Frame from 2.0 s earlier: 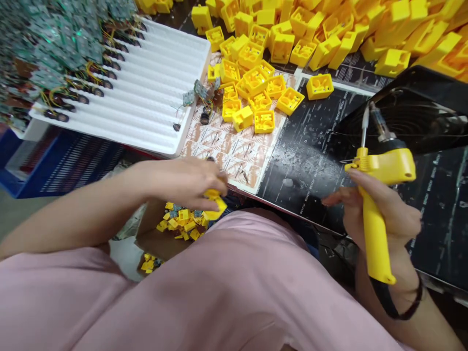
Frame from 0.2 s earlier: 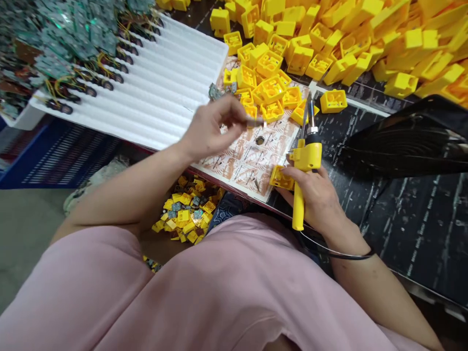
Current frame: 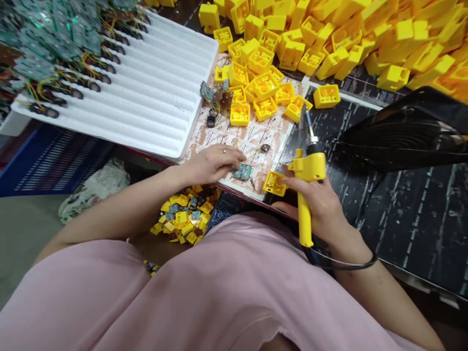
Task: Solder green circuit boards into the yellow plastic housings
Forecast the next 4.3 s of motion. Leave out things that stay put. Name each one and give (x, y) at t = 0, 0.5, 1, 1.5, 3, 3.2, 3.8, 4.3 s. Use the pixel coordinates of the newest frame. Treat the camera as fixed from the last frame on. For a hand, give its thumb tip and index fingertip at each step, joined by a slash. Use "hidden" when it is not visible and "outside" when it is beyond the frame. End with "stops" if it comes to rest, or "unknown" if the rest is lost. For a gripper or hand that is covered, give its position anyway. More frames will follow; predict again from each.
yellow soldering gun: (307, 177) (347, 196) (389, 216) hidden (347, 221) (347, 220) (350, 217) (346, 215)
green circuit board with wires: (242, 173) (250, 167) (247, 184) (253, 182) (252, 179) (248, 175) hidden hidden
left hand: (231, 161)/(239, 166) (257, 164)/(252, 159) (261, 176)/(259, 175) (263, 180)/(260, 184) (264, 179)/(260, 179) (261, 179)/(259, 180) (261, 174)/(259, 177) (267, 166)/(263, 169)
right hand: (279, 197)/(282, 180) (311, 197)/(319, 201) (398, 230)/(406, 196) unknown

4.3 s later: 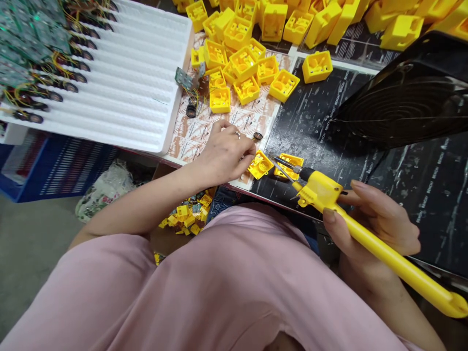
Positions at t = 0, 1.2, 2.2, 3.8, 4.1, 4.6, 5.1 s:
yellow soldering gun: (331, 200) (358, 197) (327, 159) (301, 152) (305, 152) (324, 173) (359, 217)
yellow plastic housing: (290, 166) (290, 166) (292, 170) (287, 174) (290, 176) (293, 175) (298, 177)
yellow plastic housing: (219, 99) (219, 99) (240, 121) (270, 167) stops
left hand: (251, 154)/(249, 157) (253, 154)/(245, 158) (239, 131)/(238, 127) (251, 152)/(256, 154) (252, 156)/(253, 157) (253, 161)/(256, 164) (255, 163)/(255, 166)
right hand: (320, 205)/(359, 186) (337, 214)/(367, 176) (289, 182)/(299, 164) (270, 181)/(276, 156) (270, 183)/(279, 156) (285, 187)/(290, 175) (359, 222)/(384, 192)

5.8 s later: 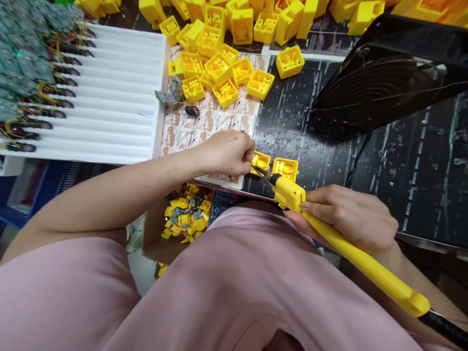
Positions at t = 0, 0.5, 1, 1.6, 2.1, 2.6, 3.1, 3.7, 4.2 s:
yellow soldering gun: (300, 203) (332, 188) (325, 185) (324, 192) (310, 192) (351, 182) (312, 158) (307, 150) (307, 151)
yellow plastic housing: (285, 169) (285, 169) (285, 169) (285, 169) (285, 169) (285, 169) (281, 171) (272, 164) (275, 163)
yellow plastic housing: (260, 163) (260, 164) (257, 164) (260, 166) (259, 166) (260, 165) (224, 191) hidden hidden
yellow plastic housing: (193, 90) (193, 90) (193, 90) (193, 90) (193, 90) (193, 90) (193, 90) (233, 132) (245, 153)
left hand: (242, 164)/(243, 165) (243, 164)/(244, 163) (228, 159)/(230, 162) (247, 157)/(247, 159) (248, 156)/(247, 158) (244, 151)/(248, 142) (226, 199)/(240, 183) (233, 131)/(232, 132) (247, 170)/(249, 139)
right hand: (290, 210)/(302, 216) (314, 197)/(332, 193) (317, 189)/(337, 165) (314, 198)/(330, 184) (306, 201)/(319, 206) (317, 205)/(343, 163) (284, 181)/(287, 163) (274, 178)/(282, 155) (276, 177)/(283, 153)

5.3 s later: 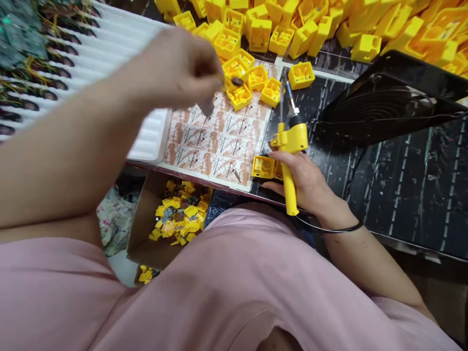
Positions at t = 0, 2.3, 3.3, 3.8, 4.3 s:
yellow soldering gun: (289, 149) (332, 204) (321, 207) (338, 206) (355, 187)
yellow plastic housing: (279, 170) (291, 176) stops
green circuit board with wires: (207, 105) hidden hidden hidden (240, 165)
left hand: (216, 89)/(218, 93) (254, 164)/(249, 164) (251, 171)/(250, 173) (250, 170)/(249, 173) (257, 173)/(262, 154)
right hand: (266, 183)/(270, 156) (314, 213)/(329, 217) (311, 215)/(325, 218) (332, 220)/(336, 218) (331, 197)/(353, 170)

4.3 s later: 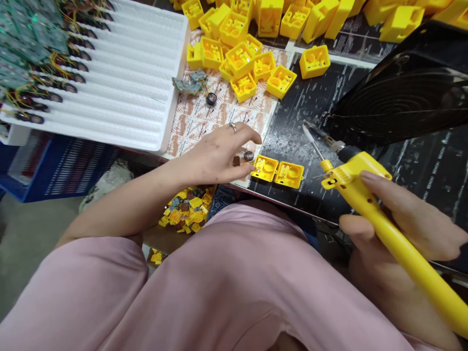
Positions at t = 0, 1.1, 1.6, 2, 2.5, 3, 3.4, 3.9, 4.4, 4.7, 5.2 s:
yellow soldering gun: (360, 190) (295, 152) (301, 167) (308, 181) (316, 199) (325, 200) (323, 195) (333, 199) (331, 199) (335, 199) (320, 205)
yellow plastic housing: (289, 175) (266, 165) stops
green circuit board with wires: (182, 86) (234, 147) hidden hidden hidden hidden hidden hidden hidden hidden hidden
left hand: (255, 168)/(263, 148) (238, 140)/(240, 141) (251, 160)/(251, 162) (256, 153)/(254, 156) (260, 150)/(251, 154) (260, 149)/(251, 153) (259, 148)/(252, 154) (261, 148)/(252, 154) (259, 149)/(253, 155) (261, 154)/(254, 157) (256, 162)/(251, 165)
right hand: (332, 199)/(359, 171) (270, 180)/(274, 158) unknown

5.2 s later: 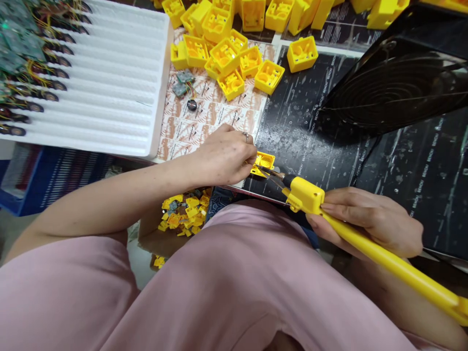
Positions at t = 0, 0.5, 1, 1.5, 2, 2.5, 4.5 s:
yellow soldering gun: (314, 203) (329, 200) (383, 190) (366, 186) (347, 166) (296, 141) (337, 202)
yellow plastic housing: (231, 85) (231, 85) (231, 85) (233, 84) (263, 158) (262, 158) (261, 169)
green circuit board with wires: (184, 83) (184, 83) (184, 83) (184, 83) (183, 86) (183, 89) (212, 101)
left hand: (249, 162)/(244, 165) (249, 162)/(244, 164) (259, 173)/(275, 149) (224, 98)/(229, 93) (198, 90)/(202, 95) (173, 85)/(175, 79) (249, 154)/(248, 159)
right hand: (306, 209)/(321, 221) (334, 215)/(339, 214) (365, 188)/(402, 173) (353, 190)/(405, 179) (316, 189)/(324, 166) (268, 171)/(268, 154) (333, 206)/(351, 183)

